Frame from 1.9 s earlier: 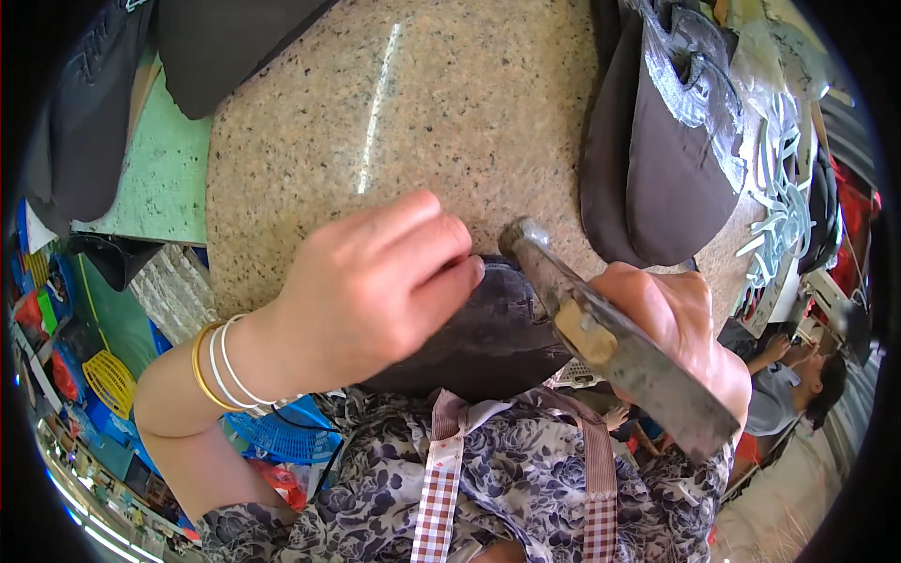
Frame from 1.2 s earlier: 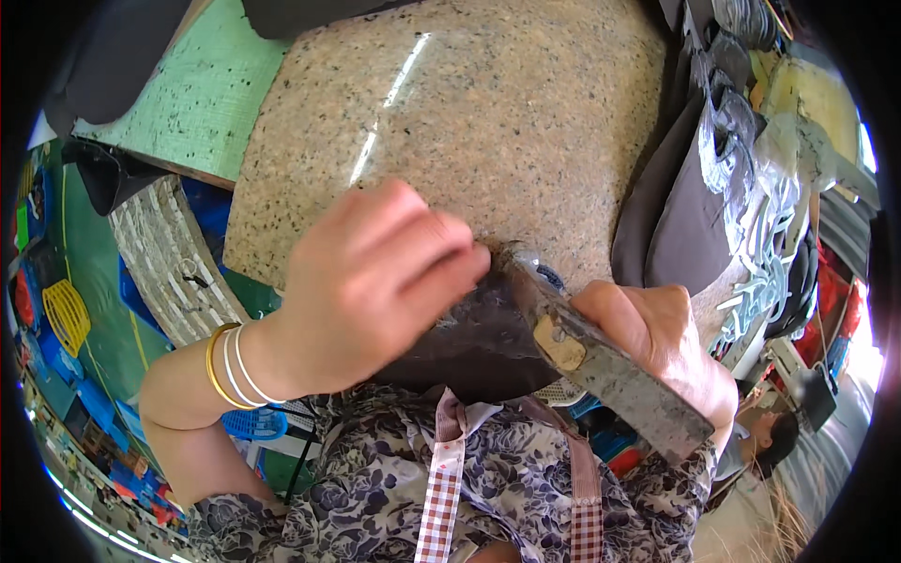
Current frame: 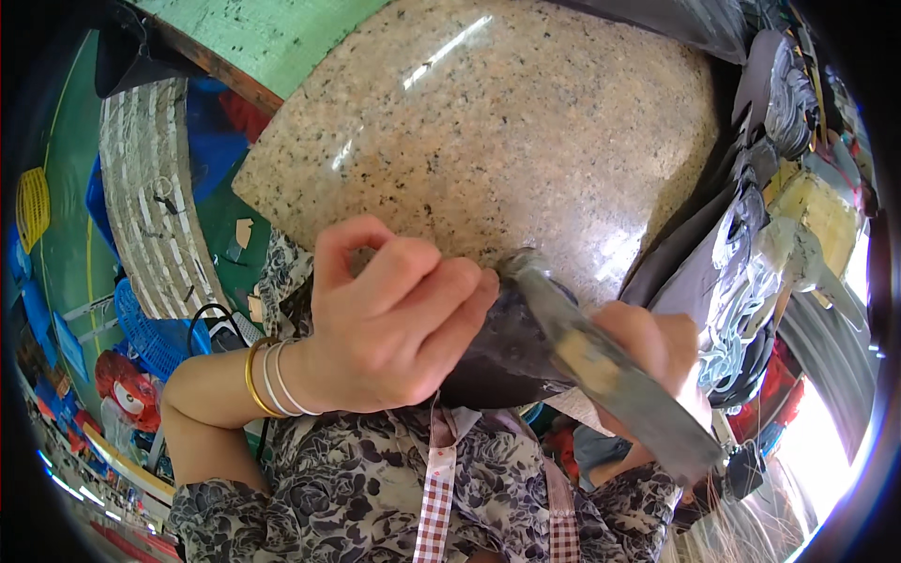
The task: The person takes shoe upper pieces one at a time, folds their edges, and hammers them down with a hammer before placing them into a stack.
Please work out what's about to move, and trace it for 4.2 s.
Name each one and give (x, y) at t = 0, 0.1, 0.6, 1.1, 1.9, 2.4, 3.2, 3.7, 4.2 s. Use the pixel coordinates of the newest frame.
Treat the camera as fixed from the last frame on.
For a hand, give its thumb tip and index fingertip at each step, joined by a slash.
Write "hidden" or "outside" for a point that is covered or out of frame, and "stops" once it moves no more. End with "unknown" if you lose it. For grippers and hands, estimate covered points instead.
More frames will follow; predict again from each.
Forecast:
metal hammer with wooden handle: (597, 366) (595, 356) (600, 357) (602, 351) (796, 455) (799, 104) (675, 11) (751, 81) (665, 395)
dark brown shoe upper piece: (500, 345) (496, 346) (510, 353) (508, 352) (705, 288) (720, 279) stops
dark brown shoe upper piece: hidden hidden hidden hidden outside outside outside (417, 316) (450, 292)
left hand: (451, 322)/(482, 285) (447, 321)/(470, 282) (461, 328)/(477, 304) (462, 356)/(483, 321) (743, 283)/(756, 256) outside unknown
right hand: (553, 361)/(578, 327) (548, 366)/(570, 327) (554, 367)/(576, 328) (563, 356)/(582, 332) (800, 441)/(795, 424) (764, 72)/(762, 66) (633, 2)/outside (705, 58)/(694, 51) (634, 396)/(652, 385)

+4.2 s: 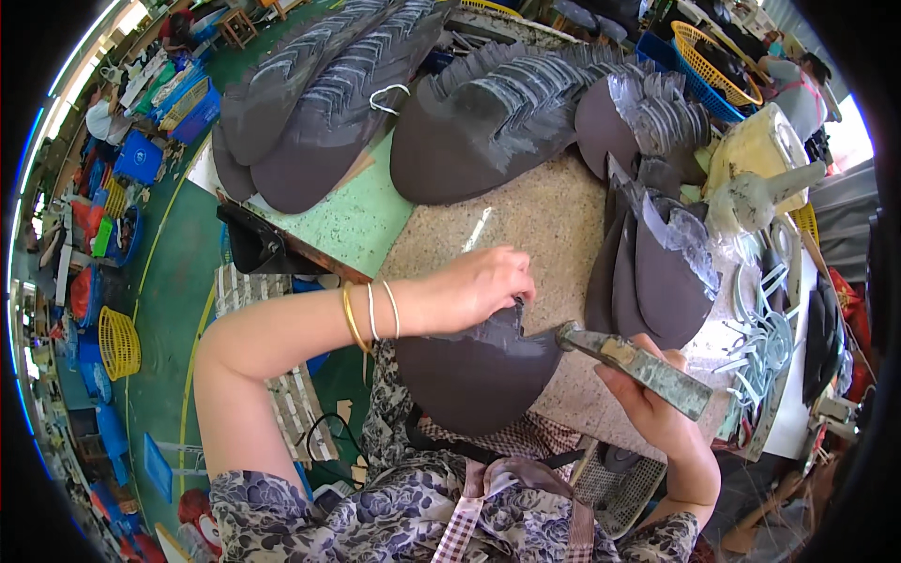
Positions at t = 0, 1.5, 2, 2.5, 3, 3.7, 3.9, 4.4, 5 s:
metal hammer with wooden handle: (626, 359) (573, 381) (575, 372) (582, 349) (578, 363) (557, 360) (551, 361) (549, 361) (560, 355)
dark brown shoe upper piece: (479, 369) (485, 396) (500, 396) (493, 394) (493, 393) (496, 394) (490, 398) (504, 402) (512, 396)
left hand: (515, 308)/(526, 286) (497, 342)/(512, 326) (478, 350)/(492, 335) (469, 342)/(484, 328) (478, 335)/(492, 321) (464, 350)/(479, 331) (460, 353)/(474, 326) (466, 373)/(472, 343) (455, 387)/(475, 360)
right hand: (599, 369)/(611, 357) (554, 391)/(563, 367) (549, 374)/(563, 354) (562, 359)/(568, 335) (550, 391)/(561, 364) (543, 367)/(548, 342) (537, 379)/(540, 353) (528, 376)/(539, 351) (524, 364)/(527, 335)

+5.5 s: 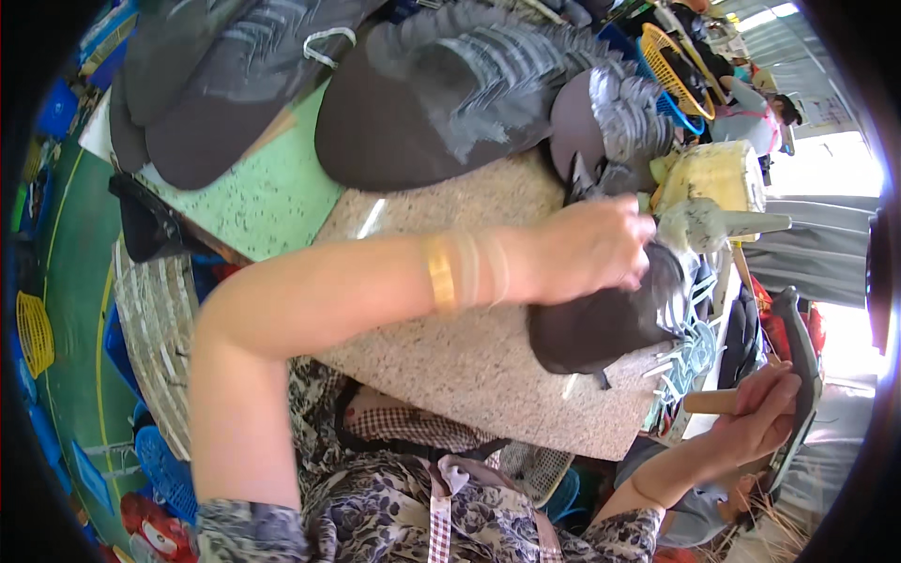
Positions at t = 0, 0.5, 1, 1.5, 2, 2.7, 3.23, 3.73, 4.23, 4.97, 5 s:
metal hammer with wooden handle: (781, 394) (594, 169) (501, 137) (454, 148) (447, 160) (472, 139) (503, 137) (469, 129) (645, 224) (517, 418) (516, 417)
dark brown shoe upper piece: (605, 312) (610, 279) stops
dark brown shoe upper piece: (401, 127) (411, 141) (386, 130) (367, 117) (385, 119) (392, 119) (351, 28) hidden (442, 374) (421, 393) (420, 392)
left hand: (616, 298)/(616, 278) (444, 109)/(431, 75) (427, 99)/(418, 93) (400, 78)/(405, 76) (439, 81)/(452, 71) (377, 185)/(411, 115) (325, 13)/outside unknown
right hand: (762, 375)/(766, 361) (561, 174)/(562, 163) (474, 142)/(492, 132) (466, 156)/(476, 140) (460, 156)/(470, 153) (461, 153)/(474, 140) (472, 138)/(495, 136) (447, 135)/(465, 122) (603, 245)/(605, 249) (513, 431)/(519, 396) (510, 431)/(515, 396)

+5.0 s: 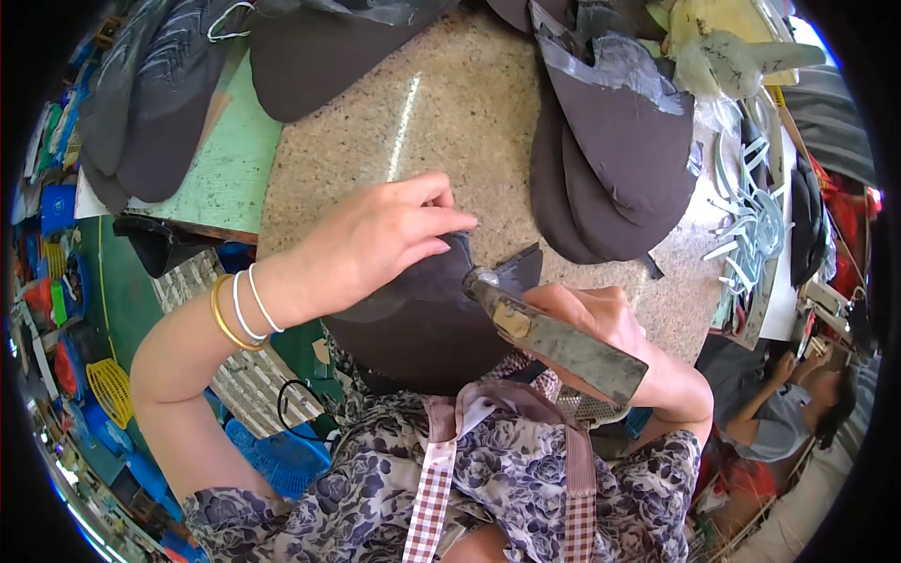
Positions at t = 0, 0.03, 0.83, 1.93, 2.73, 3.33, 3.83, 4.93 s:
metal hammer with wooden handle: (535, 332) (533, 331) (550, 285) (520, 279) (551, 325) (521, 299) (502, 304) (524, 270)
dark brown shoe upper piece: (422, 317) (422, 315) (421, 311) (409, 303) (421, 309) (411, 313) (407, 322) (443, 308)
left hand: (440, 249)/(461, 225) (441, 250)/(464, 225) (424, 261)/(450, 235) (393, 262)/(402, 244) (428, 265)/(449, 246) (409, 276)/(414, 251) (395, 278)/(400, 254) (408, 307)/(409, 277)
right hand: (534, 348)/(532, 304) (530, 348)/(528, 304) (518, 308)/(533, 274) (498, 290)/(510, 259) (534, 328)/(541, 304) (506, 302)/(522, 279) (496, 299)/(503, 274) (491, 300)/(490, 260)

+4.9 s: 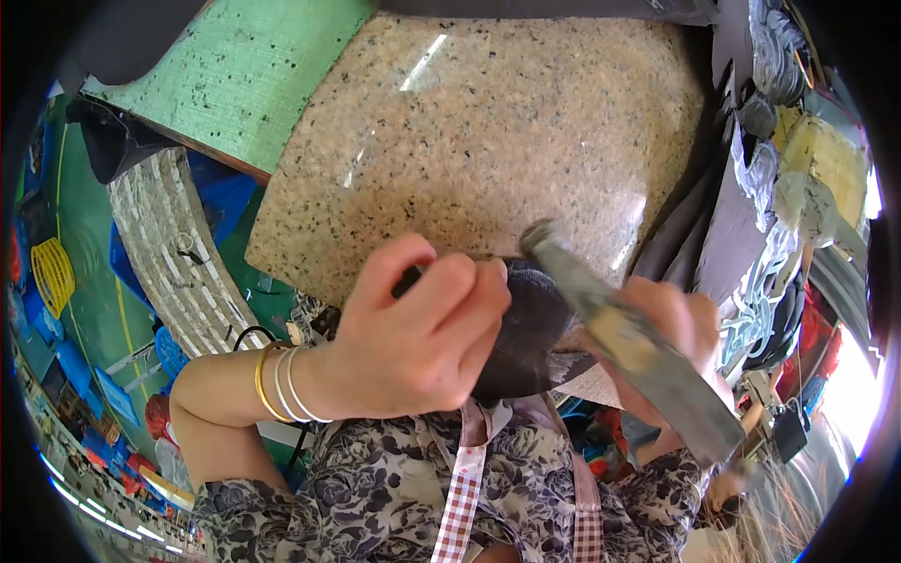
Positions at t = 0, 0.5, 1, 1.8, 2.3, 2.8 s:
metal hammer with wooden handle: (622, 341) (594, 330) (591, 341) (516, 408) (514, 409) (522, 399)
dark brown shoe upper piece: (514, 335) (493, 335) (500, 347) (530, 353) (514, 333) (510, 332)
left hand: (465, 312)/(484, 285) (460, 329)/(478, 297) (468, 335)/(487, 309) (523, 306)/(563, 298) (527, 285)/(559, 280) (514, 278)/(559, 287)
right hand: (572, 349)/(593, 314) (568, 342)/(589, 313) (558, 355)/(586, 319) (526, 392)/(549, 397) (520, 390)/(541, 392) (520, 388)/(544, 380)

